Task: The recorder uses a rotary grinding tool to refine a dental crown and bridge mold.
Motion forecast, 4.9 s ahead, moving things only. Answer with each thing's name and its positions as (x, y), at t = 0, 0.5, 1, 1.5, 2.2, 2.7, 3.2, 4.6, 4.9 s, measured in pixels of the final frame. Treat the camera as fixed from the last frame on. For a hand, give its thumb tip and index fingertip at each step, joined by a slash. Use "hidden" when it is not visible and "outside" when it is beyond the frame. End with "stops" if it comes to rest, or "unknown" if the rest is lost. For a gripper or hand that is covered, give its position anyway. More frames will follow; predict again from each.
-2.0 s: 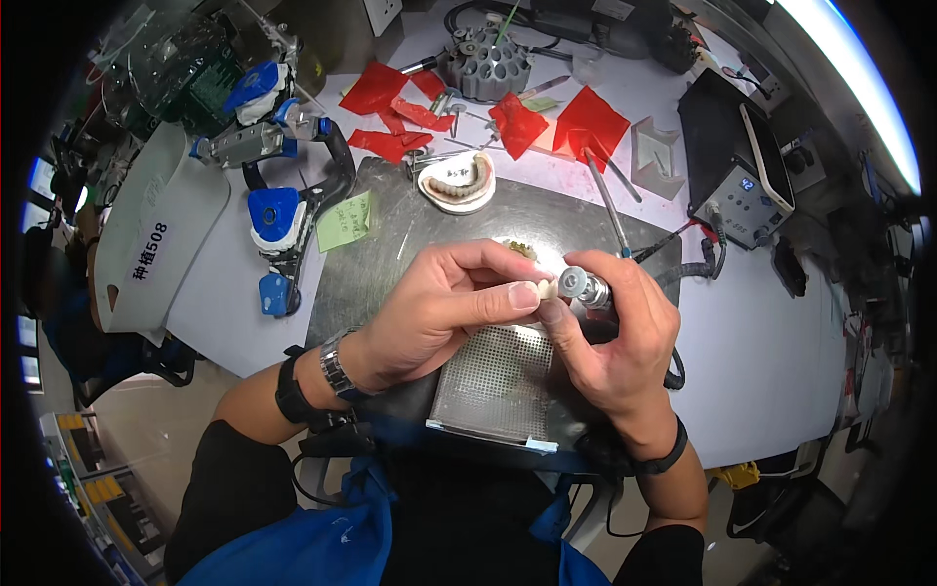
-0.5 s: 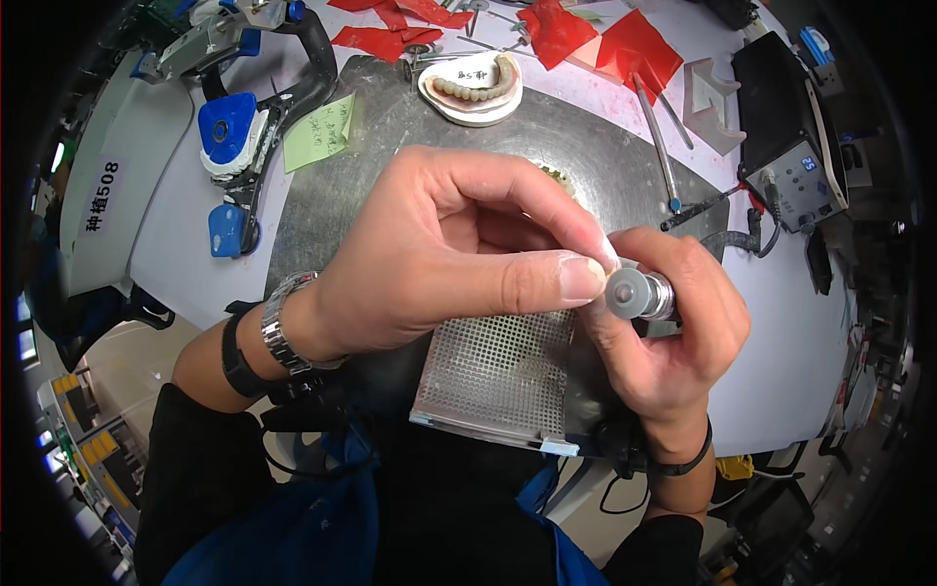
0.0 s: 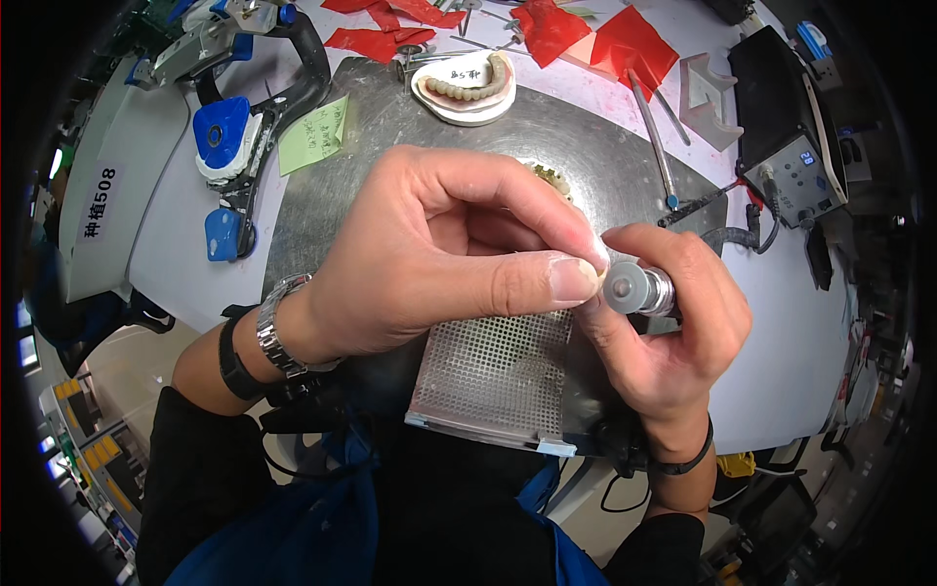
small ivory dental bridge: (602, 274) (597, 273) (600, 271) (596, 270) (598, 273) (596, 242) (595, 222) (597, 221) (602, 215)
rotary handpiece with gray grinding wheel: (654, 292) (652, 289) (655, 291) (647, 296) (648, 291) (667, 263) (651, 236) stops
left hand: (559, 294)/(570, 258) (564, 290)/(563, 253) (563, 286)/(558, 248) (564, 286)/(561, 250) (562, 291)/(570, 254) (563, 262)/(586, 210) (553, 236)/(555, 207) (560, 238)/(553, 209) (540, 223)/(540, 199)
right hand: (570, 283)/(622, 244) (580, 277)/(622, 229) (575, 285)/(621, 239) (580, 283)/(622, 238) (585, 283)/(625, 240) (595, 258)/(635, 191) (600, 246)/(636, 155) (590, 228)/(623, 141) (604, 244)/(641, 150)

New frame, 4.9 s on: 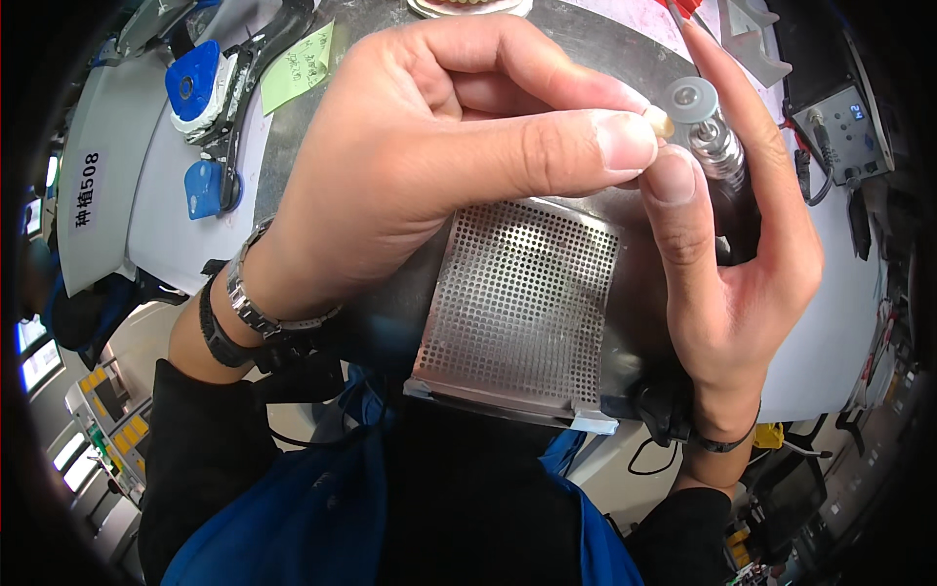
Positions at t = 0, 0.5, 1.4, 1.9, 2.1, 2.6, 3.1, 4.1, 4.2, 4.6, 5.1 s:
small ivory dental bridge: (659, 122) (655, 132) (648, 163) (651, 162) (656, 159) (648, 143) (646, 141) (646, 144) (647, 143) (650, 145) (656, 159)
rotary handpiece with gray grinding wheel: (720, 152) (712, 161) (718, 207) (722, 201) (726, 187) (708, 167) (707, 166) (709, 168) (711, 168) (708, 167) (709, 194)
left hand: (577, 130)/(574, 100) (608, 152)/(598, 111) (598, 200)/(575, 155) (601, 200)/(571, 158) (599, 198)/(580, 152) (589, 155)/(578, 131) (585, 155)/(572, 131) (582, 154)/(570, 131) (584, 156)/(573, 131) (586, 158)/(576, 129) (591, 157)/(590, 126)
right hand: (658, 164)/(697, 52) (651, 164)/(693, 58) (655, 197)/(689, 97) (657, 195)/(688, 94) (654, 191)/(695, 87) (645, 175)/(702, 58) (645, 171)/(699, 57) (640, 177)/(697, 59) (642, 176)/(699, 62) (641, 176)/(702, 58) (632, 194)/(692, 69)

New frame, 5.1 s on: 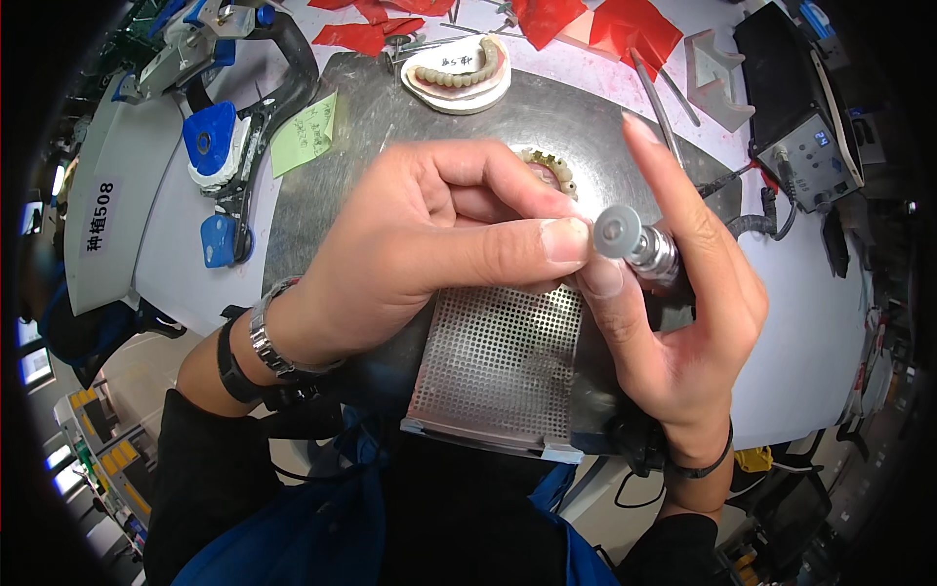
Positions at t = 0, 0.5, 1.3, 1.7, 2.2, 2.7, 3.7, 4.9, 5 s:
small ivory dental bridge: (603, 233) (607, 244) (601, 250) (599, 252) (599, 249) (599, 251) (598, 255) stops
rotary handpiece with gray grinding wheel: (654, 255) (688, 344) (675, 359) (681, 303) (666, 267) (666, 272) (664, 277) stops
left hand: (547, 237)/(548, 209) (567, 232)/(588, 210) (564, 253)/(586, 218) (565, 259)/(584, 212) (559, 263)/(573, 219) (561, 268)/(571, 227) (563, 274)/(571, 237) stops
right hand: (588, 260)/(640, 144) (604, 260)/(637, 220) (599, 278)/(628, 238) (593, 267)/(641, 198) (590, 263)/(632, 204) (586, 261)/(624, 197) (585, 270)/(622, 202) stops

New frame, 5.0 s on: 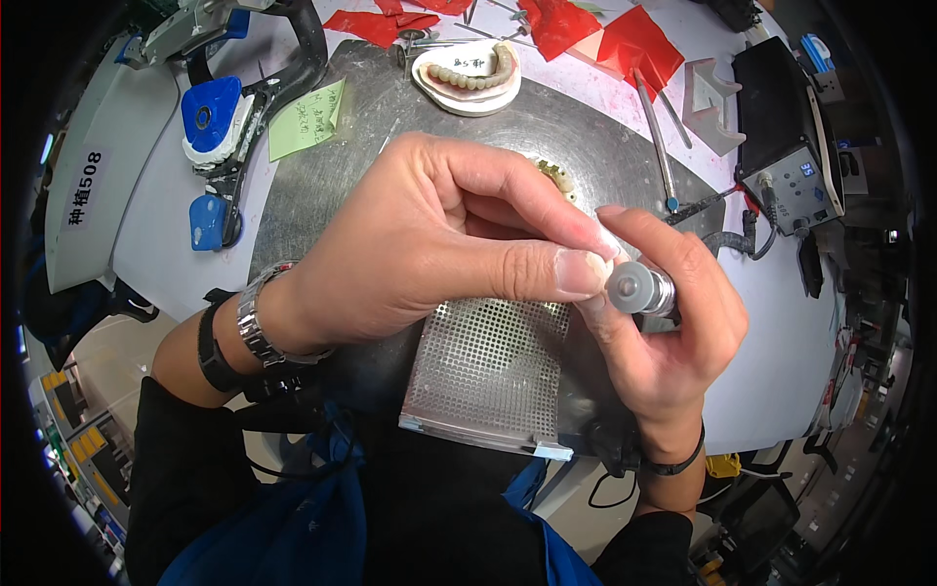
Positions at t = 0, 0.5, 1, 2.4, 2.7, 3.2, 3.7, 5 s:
right hand: (582, 278)/(624, 217) (580, 282)/(621, 218) (576, 280)/(621, 220) (576, 295)/(613, 237) (578, 297)/(616, 236) (573, 282)/(621, 217) (574, 281)/(622, 212) (574, 286)/(621, 225)

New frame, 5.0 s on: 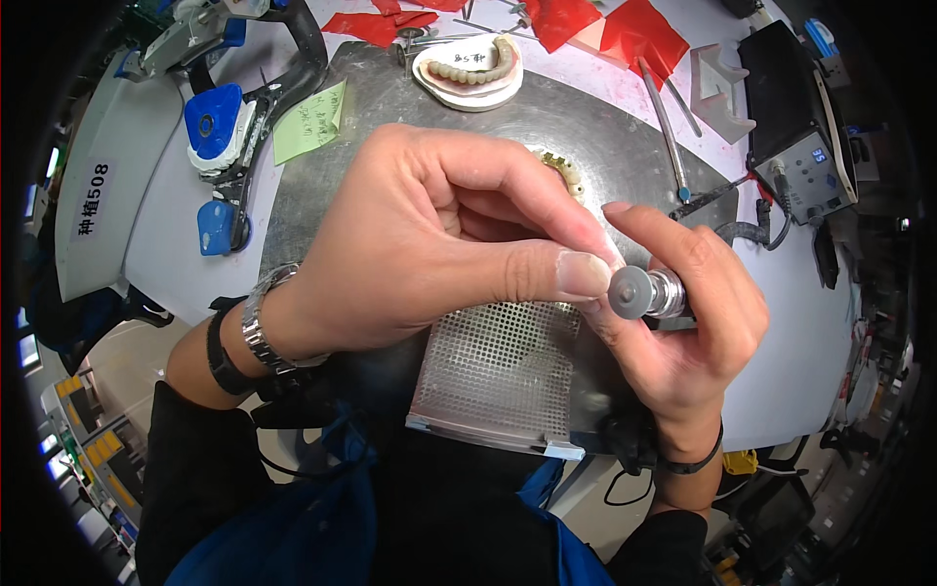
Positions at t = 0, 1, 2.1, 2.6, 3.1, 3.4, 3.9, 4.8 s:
rotary handpiece with gray grinding wheel: (666, 296) (676, 267) (668, 271) (664, 275) (681, 257) (670, 240) (660, 240) (674, 334)
left hand: (577, 283)/(572, 244) (575, 267)/(586, 208) (568, 275)/(571, 233) (568, 276)/(572, 234) (573, 255)/(576, 195) (578, 240)/(574, 186) (578, 245)/(572, 193) (577, 272)/(598, 201)
right hand: (583, 281)/(630, 217) (617, 253)/(649, 190) (609, 264)/(632, 189) (609, 264)/(633, 193) (602, 255)/(645, 156) (608, 246)/(651, 144) (606, 248)/(654, 136) (612, 259)/(641, 232)

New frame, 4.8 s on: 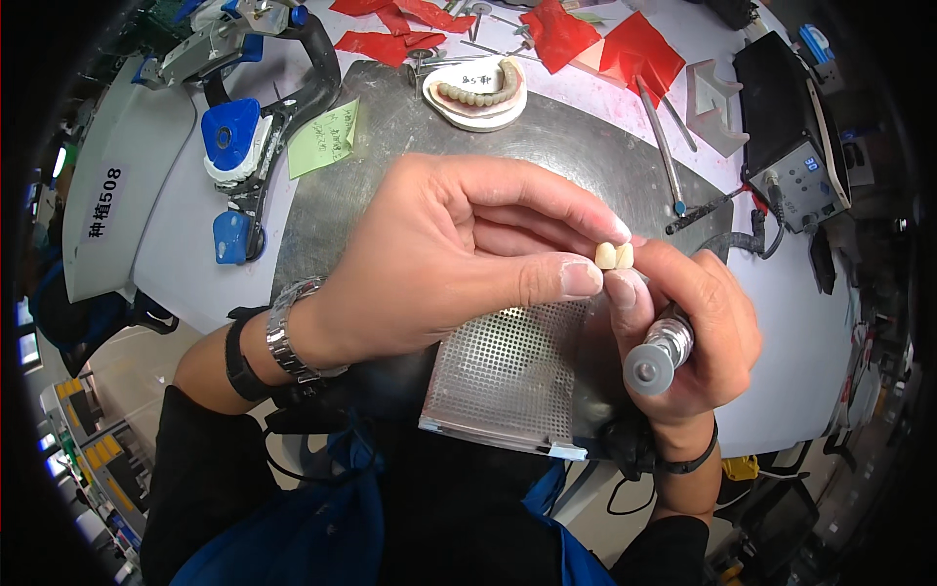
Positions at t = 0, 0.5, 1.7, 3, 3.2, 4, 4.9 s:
rotary handpiece with gray grinding wheel: (669, 338) (674, 350) (667, 294) (665, 298) (650, 321) (672, 337) (672, 275)
left hand: (578, 282)/(597, 216) (573, 266)/(594, 206) (583, 279)/(593, 222) (573, 294)/(576, 238) (580, 287)/(592, 236) (582, 288)/(604, 243) (578, 288)/(593, 236)
right hand: (611, 270)/(637, 245) (621, 267)/(645, 247) (602, 273)/(648, 224) (598, 286)/(637, 221) (585, 297)/(623, 238) (599, 293)/(653, 249) (603, 270)/(640, 201)

